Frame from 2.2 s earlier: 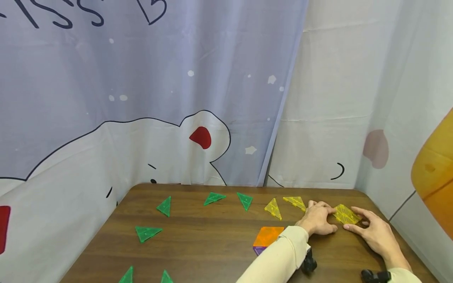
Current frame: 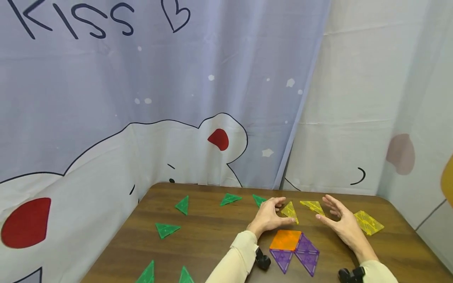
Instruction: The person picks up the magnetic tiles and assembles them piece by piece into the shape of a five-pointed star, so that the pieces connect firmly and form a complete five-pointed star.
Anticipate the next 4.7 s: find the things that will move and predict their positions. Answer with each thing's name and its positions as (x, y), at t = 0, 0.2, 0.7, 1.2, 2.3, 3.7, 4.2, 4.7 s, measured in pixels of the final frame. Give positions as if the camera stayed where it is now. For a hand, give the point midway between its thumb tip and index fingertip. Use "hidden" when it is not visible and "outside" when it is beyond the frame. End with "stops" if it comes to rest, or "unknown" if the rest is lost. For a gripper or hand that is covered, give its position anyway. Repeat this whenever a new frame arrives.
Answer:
yellow triangular magnetic tile: (313, 206) (313, 206) (313, 209) (311, 210) (305, 214) stops
left hand: (286, 207) (285, 209) (287, 212) (287, 213) (291, 213) (288, 204) (267, 195) (240, 197)
right hand: (317, 203) (316, 204) (318, 211) (310, 216) (300, 214) (308, 203) (299, 201) (278, 199)

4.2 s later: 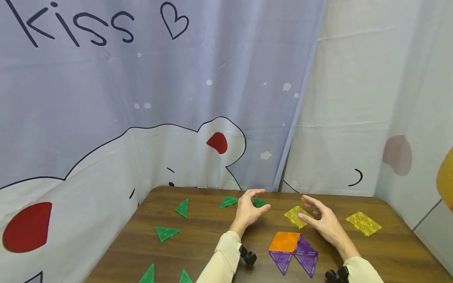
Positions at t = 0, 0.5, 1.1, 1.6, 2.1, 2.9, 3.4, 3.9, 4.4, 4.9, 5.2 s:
green triangular magnetic tile: (259, 203) (259, 203) (259, 203) (259, 207) (261, 213) (256, 218) stops
green triangular magnetic tile: (228, 202) (228, 202) (228, 202) (233, 205) (232, 209) (241, 212) (244, 215) stops
left hand: (265, 197) (239, 199) (229, 204) (226, 207) (228, 208) (242, 212) (245, 215) (245, 216) (246, 217) (244, 214) (232, 201)
right hand: (297, 203) (277, 201) (259, 204) (263, 208) (260, 212) (252, 217) (251, 217) (250, 217) (250, 216) (251, 216) (250, 209)

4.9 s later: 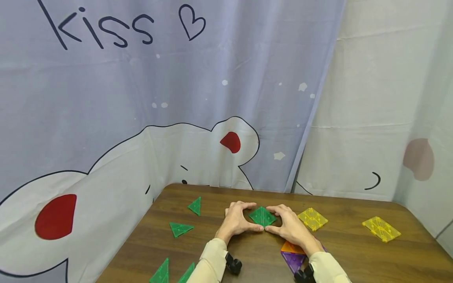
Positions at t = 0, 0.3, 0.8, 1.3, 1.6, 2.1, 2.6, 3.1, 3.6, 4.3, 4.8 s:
green triangular magnetic tile: (195, 207) (195, 207) (195, 207) (195, 207) (195, 207) (196, 205) (206, 209) (218, 217) stops
left hand: (256, 214) (245, 200) (202, 194) (194, 201) (193, 202) (194, 205) (203, 209) (214, 212) (201, 207) (170, 227) (177, 227)
right hand: (263, 216) (262, 208) (250, 208) (230, 209) (220, 213) (219, 216) (219, 217) (220, 218) (222, 222) stops

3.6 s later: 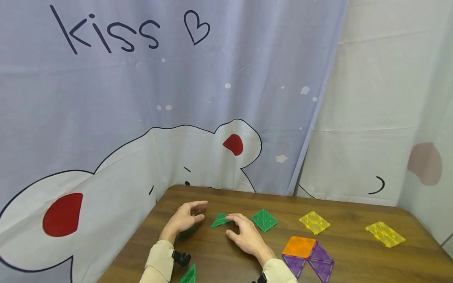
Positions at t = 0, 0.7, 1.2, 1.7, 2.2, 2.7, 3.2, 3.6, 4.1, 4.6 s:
green triangular magnetic tile: (186, 233) (182, 229) (184, 229) (194, 228) (197, 226) (201, 228) (206, 228) (210, 228) stops
left hand: (204, 208) (173, 227) (180, 227) (187, 220) (194, 222) (199, 224) (209, 225) (213, 226) (214, 225) (210, 220)

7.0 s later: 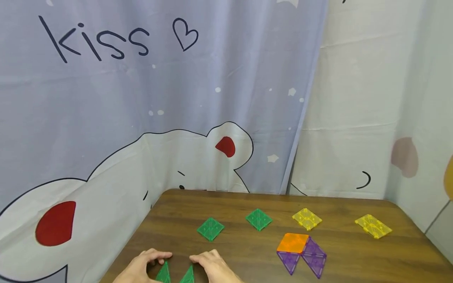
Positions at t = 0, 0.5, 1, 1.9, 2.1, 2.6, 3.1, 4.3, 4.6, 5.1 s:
green triangular magnetic tile: (164, 274) (171, 273) (177, 275) stops
left hand: (168, 265) (173, 263) (178, 265) (189, 240) (206, 235) (250, 234) (268, 244) (277, 249) stops
right hand: (188, 268) (189, 271) (189, 271) (209, 243) (227, 230) (276, 214) (311, 235) (310, 252) stops

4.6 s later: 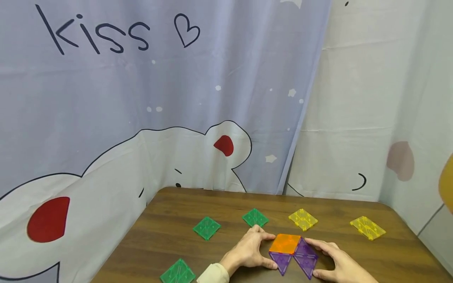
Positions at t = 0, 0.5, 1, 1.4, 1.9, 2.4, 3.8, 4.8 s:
right hand: (305, 252) (303, 252) (302, 255) (302, 257) (301, 252) (298, 250) (291, 251) (295, 246)

